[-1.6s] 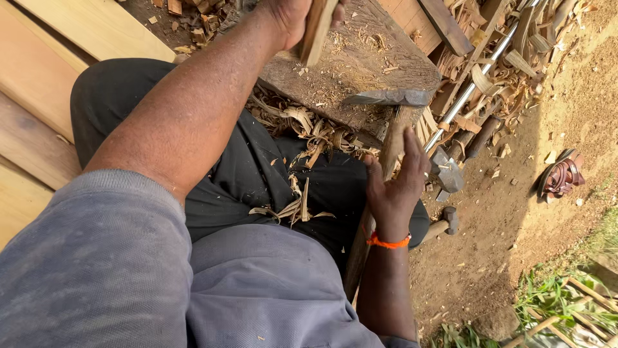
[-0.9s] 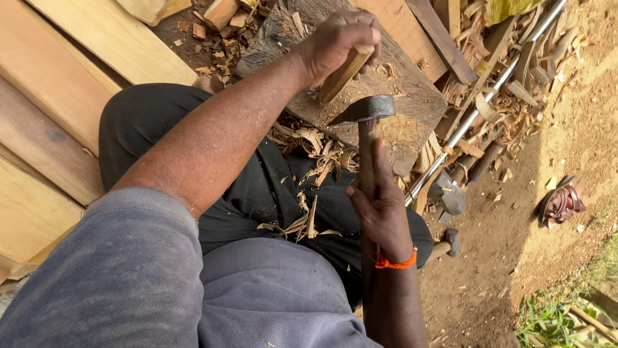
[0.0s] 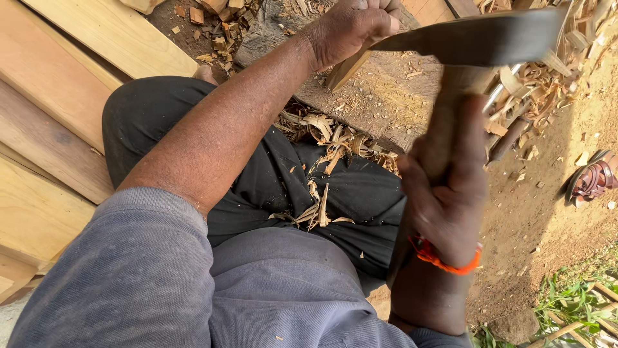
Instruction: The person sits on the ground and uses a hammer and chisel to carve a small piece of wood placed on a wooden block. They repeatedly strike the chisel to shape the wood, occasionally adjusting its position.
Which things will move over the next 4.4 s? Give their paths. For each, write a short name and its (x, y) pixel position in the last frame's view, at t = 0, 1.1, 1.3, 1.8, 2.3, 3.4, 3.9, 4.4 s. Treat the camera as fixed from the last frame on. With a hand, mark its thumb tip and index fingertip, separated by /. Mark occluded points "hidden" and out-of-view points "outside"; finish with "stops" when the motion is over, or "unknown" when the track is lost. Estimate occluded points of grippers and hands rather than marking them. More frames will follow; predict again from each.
wooden-handled adze with steel head: (449, 111) (479, 121) (433, 110) (442, 106) (412, 113) (454, 124) (410, 121) (383, 122)
small wooden piece: (350, 66) (357, 50) (360, 57) (359, 45) (366, 39) (353, 49) (357, 47) (357, 54)
left hand: (392, 31)/(378, 34) (390, 16)/(389, 24) (386, 5)/(380, 17) (386, 5)/(384, 11) outside/(386, 11) (380, 7)/(371, 24) (381, 5)/(375, 22) (397, 15)/(384, 20)
right hand: (396, 162)/(479, 93) (419, 164)/(518, 98) (403, 157)/(471, 93) (400, 154)/(477, 94) (382, 156)/(425, 96) (394, 164)/(449, 101) (382, 161)/(430, 101) (366, 156)/(401, 99)

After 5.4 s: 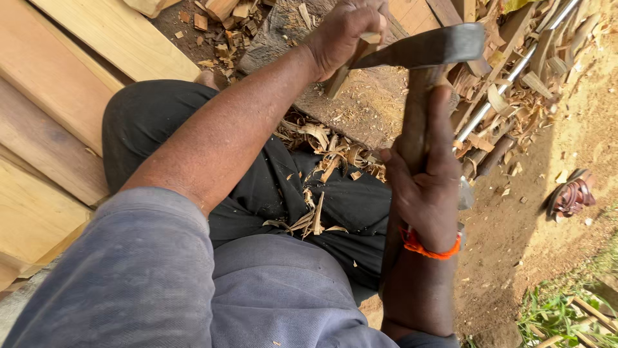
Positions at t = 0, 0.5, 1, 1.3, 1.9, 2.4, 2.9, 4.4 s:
wooden-handled adze with steel head: (416, 116) (429, 119) (438, 116) (392, 125) (412, 123) (397, 132) (440, 134) (457, 130)
left hand: (386, 25)/(381, 35) (384, 31)/(375, 38) (382, 35)/(373, 40) (385, 33)/(376, 43) (380, 33)/(372, 38) (374, 26)/(373, 36) (376, 33)/(373, 41) (379, 39)/(378, 46)
right hand: (380, 149)/(440, 88) (390, 163)/(454, 101) (393, 164)/(473, 102) (387, 161)/(441, 107) (385, 166)/(435, 101) (376, 174)/(415, 119) (397, 182)/(471, 126) (401, 174)/(495, 116)

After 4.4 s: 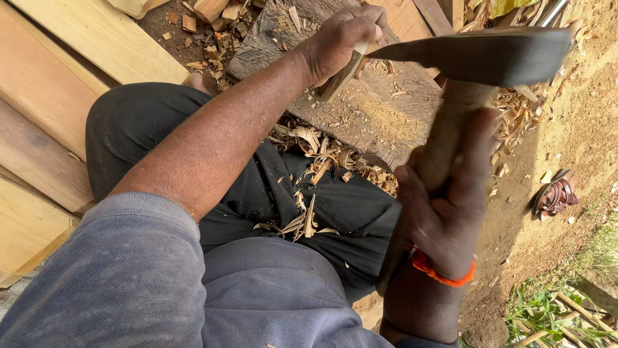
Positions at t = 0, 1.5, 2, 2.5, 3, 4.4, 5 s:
wooden-handled adze with steel head: (450, 130) (383, 133) (415, 128) (410, 128) (421, 139) (373, 149) (444, 144)
small wooden piece: (346, 74) (342, 79) (337, 88) (340, 82) (336, 82) (338, 75) (347, 79)
left hand: (371, 37)/(370, 44) (376, 46)/(371, 50) (379, 47)/(366, 52) (372, 44)/(366, 51) (367, 47)/(363, 53) (365, 32)/(364, 32) (378, 44)/(369, 53)
right hand: (394, 174)/(488, 116) (374, 172)/(419, 112) (383, 167)/(443, 103) (380, 173)/(435, 118) (388, 185)/(450, 137) (358, 176)/(384, 128) (405, 186)/(484, 132)

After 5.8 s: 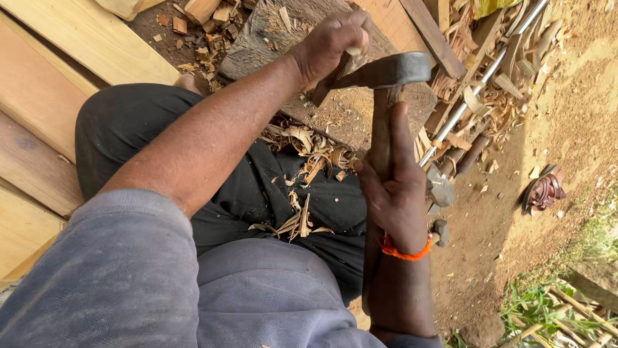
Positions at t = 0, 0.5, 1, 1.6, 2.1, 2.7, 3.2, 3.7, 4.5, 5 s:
wooden-handled adze with steel head: (382, 130) (411, 123) (419, 125) (467, 148) (455, 148) (470, 164) (427, 149) (373, 138) (366, 146) (417, 136)
right hand: (370, 163)/(426, 101) (374, 157)/(444, 90) (398, 166)/(480, 109) (416, 192)/(517, 140) (406, 192)/(493, 152) (390, 187)/(462, 136) (379, 179)/(453, 122) (353, 165)/(390, 106) (349, 175)/(379, 123) (375, 167)/(448, 105)

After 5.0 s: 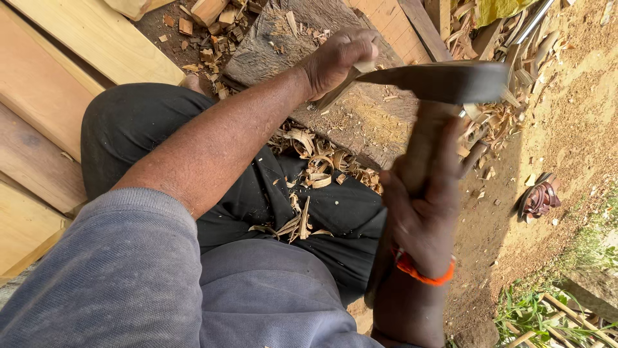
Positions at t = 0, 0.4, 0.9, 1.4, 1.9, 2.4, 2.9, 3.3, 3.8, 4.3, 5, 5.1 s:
wooden-handled adze with steel head: (423, 145) (467, 150) (467, 151) (422, 146) (375, 138) (357, 141) (354, 148) (376, 148) (409, 140) (367, 148) (474, 159) (414, 144)
left hand: (375, 48)/(363, 60) (373, 50)/(363, 54) (369, 53)/(354, 58) (373, 53)/(358, 60) (369, 47)/(362, 59) (368, 44)/(361, 52) (365, 41)/(353, 50) (366, 41)/(364, 49) (373, 51)/(356, 59) (375, 50)/(362, 58) (363, 48)/(353, 55) (364, 48)/(354, 54)
right hand: (380, 174)/(454, 116) (403, 183)/(501, 139) (416, 177)/(522, 119) (382, 172)/(450, 108) (363, 163)/(412, 100) (344, 170)/(376, 109) (337, 177)/(369, 124) (359, 179)/(395, 125) (376, 170)/(444, 107) (356, 179)/(388, 119) (407, 188)/(504, 136) (376, 170)/(440, 108)

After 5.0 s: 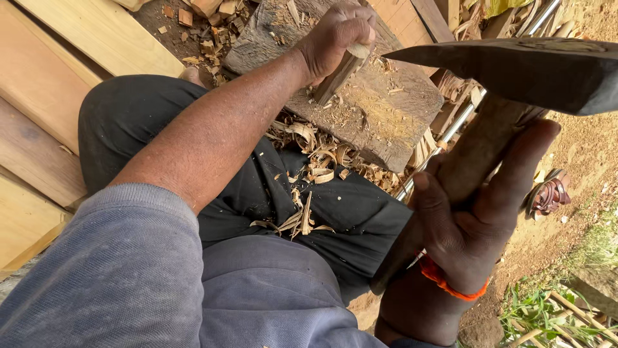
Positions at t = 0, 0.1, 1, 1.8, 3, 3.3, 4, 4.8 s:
wooden-handled adze with steel head: (478, 150) (416, 135) (389, 142) (401, 149) (460, 149) (383, 136) (452, 110) (450, 135)
small wooden piece: (340, 75) (338, 71) (335, 64) (336, 66) (341, 76) (342, 79) (336, 73) (340, 77)
left hand: (364, 36)/(353, 43) (365, 35)/(355, 42) (359, 22)/(351, 27) (382, 41)/(365, 20) (370, 44)/(374, 42) (378, 44)/(374, 49) stops
right hand: (408, 180)/(509, 125) (377, 162)/(443, 96) (360, 167)/(412, 110) (377, 170)/(426, 127) (407, 188)/(501, 136) (363, 167)/(402, 102) (408, 158)/(489, 99) (404, 178)/(481, 132)

